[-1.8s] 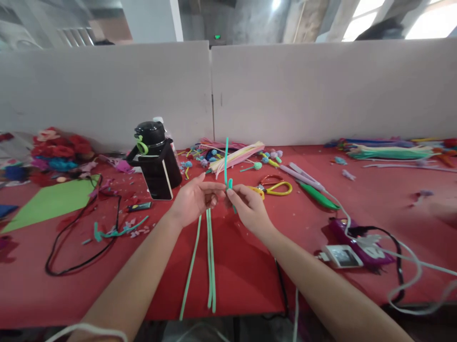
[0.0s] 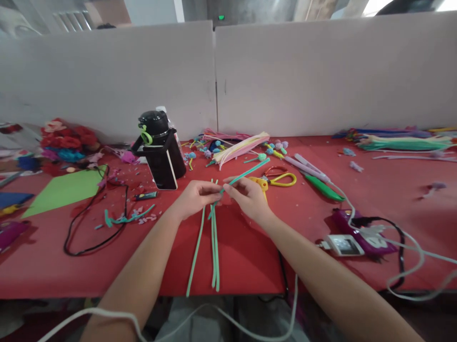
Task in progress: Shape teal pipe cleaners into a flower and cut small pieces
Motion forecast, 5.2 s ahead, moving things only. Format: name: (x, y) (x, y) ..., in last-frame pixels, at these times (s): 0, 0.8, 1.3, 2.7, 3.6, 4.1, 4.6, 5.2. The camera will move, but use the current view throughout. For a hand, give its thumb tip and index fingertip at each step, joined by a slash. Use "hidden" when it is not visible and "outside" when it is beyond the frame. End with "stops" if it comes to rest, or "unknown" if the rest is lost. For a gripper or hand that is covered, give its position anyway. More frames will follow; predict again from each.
teal pipe cleaner: (234, 181) (236, 190) (236, 194) (228, 193) (234, 194) (231, 197) (225, 187) (229, 196)
left hand: (225, 196)/(226, 193) (223, 186)/(218, 183) (220, 187)/(221, 186) (228, 203)/(223, 187) (218, 195)/(218, 187) (232, 204)/(220, 186) (224, 188)/(210, 180) (217, 195)/(218, 190)
right hand: (224, 185)/(225, 186) (224, 191)/(222, 195) (221, 195)/(221, 199) (222, 191)/(229, 194) (223, 197)/(229, 206) (225, 189)/(233, 194) (224, 190)/(227, 197) (224, 197)/(227, 205)

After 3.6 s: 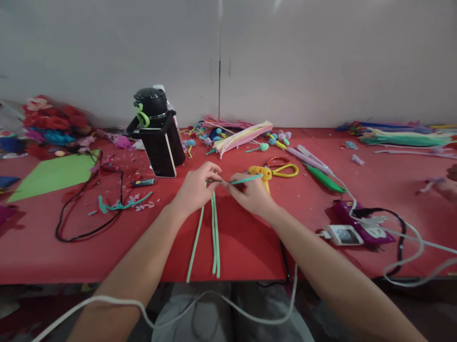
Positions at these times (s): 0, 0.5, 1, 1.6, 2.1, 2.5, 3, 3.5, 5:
teal pipe cleaner: (236, 182) (233, 185) (226, 175) (230, 184) (231, 181) (231, 180) (230, 186) (230, 176) (224, 174)
left hand: (218, 183)/(219, 175) (234, 192)/(222, 173) (226, 176)/(211, 166) (217, 183)/(219, 178) (230, 185)/(222, 178) (230, 183)/(227, 193) (230, 185)/(222, 198) (230, 177)/(222, 190) (219, 175)/(218, 180)
right hand: (224, 185)/(230, 194) (228, 176)/(235, 182) (226, 177)/(229, 185) (225, 185)/(228, 194) (230, 172)/(232, 178) (231, 171)/(234, 176) (229, 173)/(232, 178) (228, 172)/(230, 183) (222, 185)/(221, 187)

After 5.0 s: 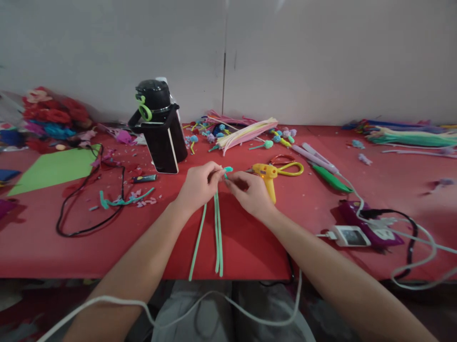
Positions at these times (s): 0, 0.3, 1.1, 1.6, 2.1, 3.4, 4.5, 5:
teal pipe cleaner: (228, 171) (225, 179) (229, 173) (224, 180) (234, 187) (226, 178) (235, 182) (234, 176)
left hand: (223, 172)/(222, 177) (215, 179)/(221, 183) (229, 170)/(224, 178) (217, 179)/(221, 184) (228, 184)/(227, 191) (220, 179)/(227, 181) (234, 182)/(229, 183) (237, 178)/(228, 180)
right hand: (225, 182)/(225, 184) (229, 186)/(226, 190) (228, 175)/(229, 184) (227, 190)/(224, 195) (228, 176)/(233, 183) (230, 184)/(225, 188) (234, 175)/(236, 179) (230, 175)/(233, 178)

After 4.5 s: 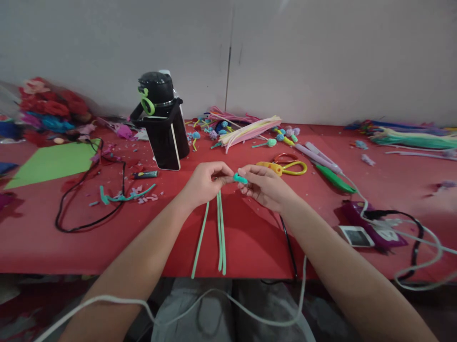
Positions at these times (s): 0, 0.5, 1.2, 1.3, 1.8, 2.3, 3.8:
teal pipe cleaner: (240, 180) (239, 173) (233, 171) (234, 171) (230, 175) (228, 179) (230, 175)
left hand: (238, 179)/(234, 180) (241, 175)/(232, 178) (226, 174)/(228, 175) (227, 174)/(230, 174) (226, 163)/(226, 163) (233, 180)/(234, 168) (234, 171)/(229, 170)
right hand: (240, 172)/(240, 176) (235, 172)/(237, 175) (229, 176)/(231, 183) (230, 176)/(229, 181) (232, 178)/(235, 183) (225, 184)/(232, 191) (233, 181)/(234, 181)

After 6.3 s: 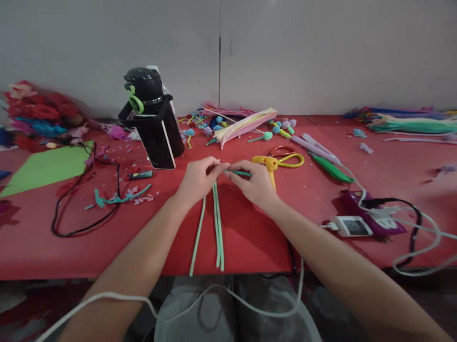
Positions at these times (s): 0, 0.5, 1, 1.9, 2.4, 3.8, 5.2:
teal pipe cleaner: (234, 172) (225, 168) (228, 168) (219, 161) (215, 160) (209, 156) (227, 173)
left hand: (230, 164)/(221, 175) (222, 152)/(221, 173) (229, 162)/(224, 170) (213, 154)/(213, 156) (211, 150)/(213, 151) (217, 156)/(209, 147) (224, 162)/(222, 160)
right hand: (227, 173)/(227, 173) (230, 170)/(229, 173) (231, 169)/(230, 171) (225, 170)/(223, 178) (221, 170)/(220, 179) (218, 170)/(221, 186) (226, 165)/(227, 176)

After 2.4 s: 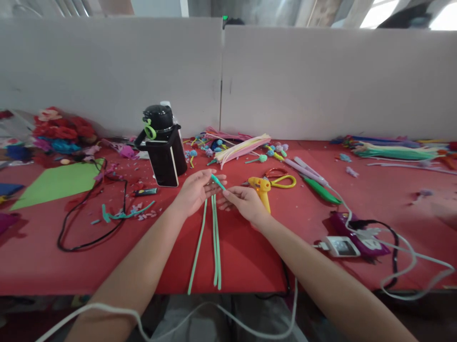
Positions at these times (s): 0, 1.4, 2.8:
teal pipe cleaner: (217, 181) (212, 178) (227, 193)
left hand: (214, 172)/(215, 173) (219, 178)/(212, 170) (225, 184)/(223, 182)

